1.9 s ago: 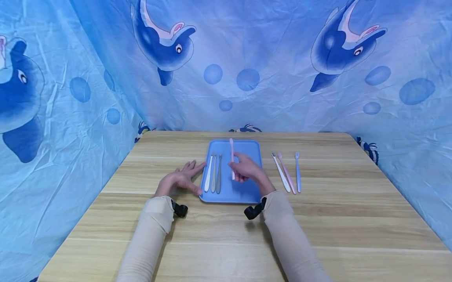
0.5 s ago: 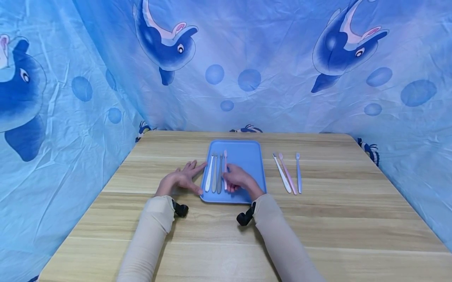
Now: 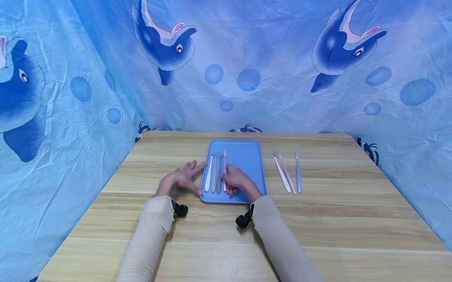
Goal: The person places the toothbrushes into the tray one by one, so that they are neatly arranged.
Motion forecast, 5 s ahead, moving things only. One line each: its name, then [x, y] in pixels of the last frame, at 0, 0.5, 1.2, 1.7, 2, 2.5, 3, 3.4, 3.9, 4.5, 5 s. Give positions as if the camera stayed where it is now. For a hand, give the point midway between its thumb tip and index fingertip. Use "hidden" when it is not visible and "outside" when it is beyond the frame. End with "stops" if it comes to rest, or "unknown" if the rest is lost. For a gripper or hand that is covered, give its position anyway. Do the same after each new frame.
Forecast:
light blue toothbrush: [298, 172] [298, 172] [298, 172] [298, 172] [298, 172] [298, 172] [298, 172] [298, 172] [306, 173] [308, 175] [309, 176]
right hand: [218, 173] [218, 172] [247, 157] [280, 155] [285, 156] [297, 161] [299, 167] [298, 169] [297, 170] [296, 171] [295, 176]

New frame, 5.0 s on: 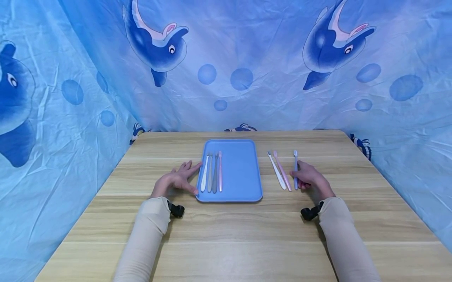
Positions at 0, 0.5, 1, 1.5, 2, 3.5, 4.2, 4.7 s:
light blue toothbrush: [296, 170] [296, 164] [295, 159] [293, 156] [286, 153] [255, 152] [252, 153] [248, 153]
right hand: [290, 173] [291, 164] [290, 158] [288, 155] [281, 152] [255, 151] [250, 152] [247, 152]

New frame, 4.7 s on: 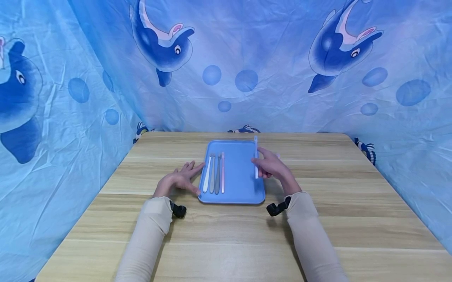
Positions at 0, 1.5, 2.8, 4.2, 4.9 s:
light blue toothbrush: [256, 157] [245, 160] [231, 166] [228, 171] [228, 172]
right hand: [251, 154] [240, 155] [225, 163] [223, 168] [223, 169]

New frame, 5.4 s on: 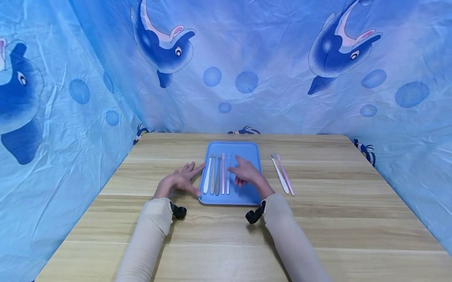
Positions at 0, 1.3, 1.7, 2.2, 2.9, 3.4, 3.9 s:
right hand: [227, 162] [247, 155] [253, 153] [261, 153] [272, 153] [279, 154] [285, 159]

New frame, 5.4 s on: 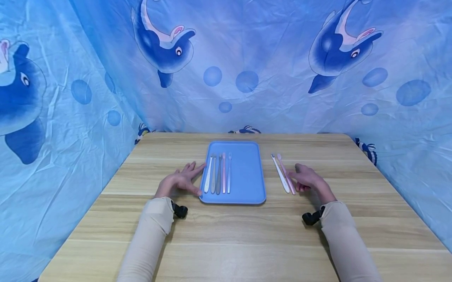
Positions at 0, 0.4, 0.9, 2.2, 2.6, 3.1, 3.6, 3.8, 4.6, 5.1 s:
pink toothbrush: [287, 174] [287, 174] [287, 174] [293, 173] [295, 173] [295, 167] [292, 160] [293, 161] [293, 160] [284, 155]
right hand: [287, 173] [289, 170] [289, 170] [287, 173] [287, 176] [289, 165] [287, 157] [287, 156] [283, 154] [276, 150]

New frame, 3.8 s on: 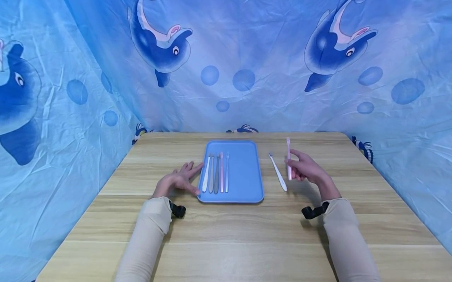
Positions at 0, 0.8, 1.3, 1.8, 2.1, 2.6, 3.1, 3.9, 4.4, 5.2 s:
pink toothbrush: [289, 159] [285, 156] [278, 153] [273, 152] [267, 151] [260, 154] [256, 156] [249, 159] [244, 162] [238, 166]
right hand: [285, 154] [280, 153] [273, 149] [267, 148] [261, 148] [254, 151] [250, 153] [243, 156] [238, 159] [232, 163]

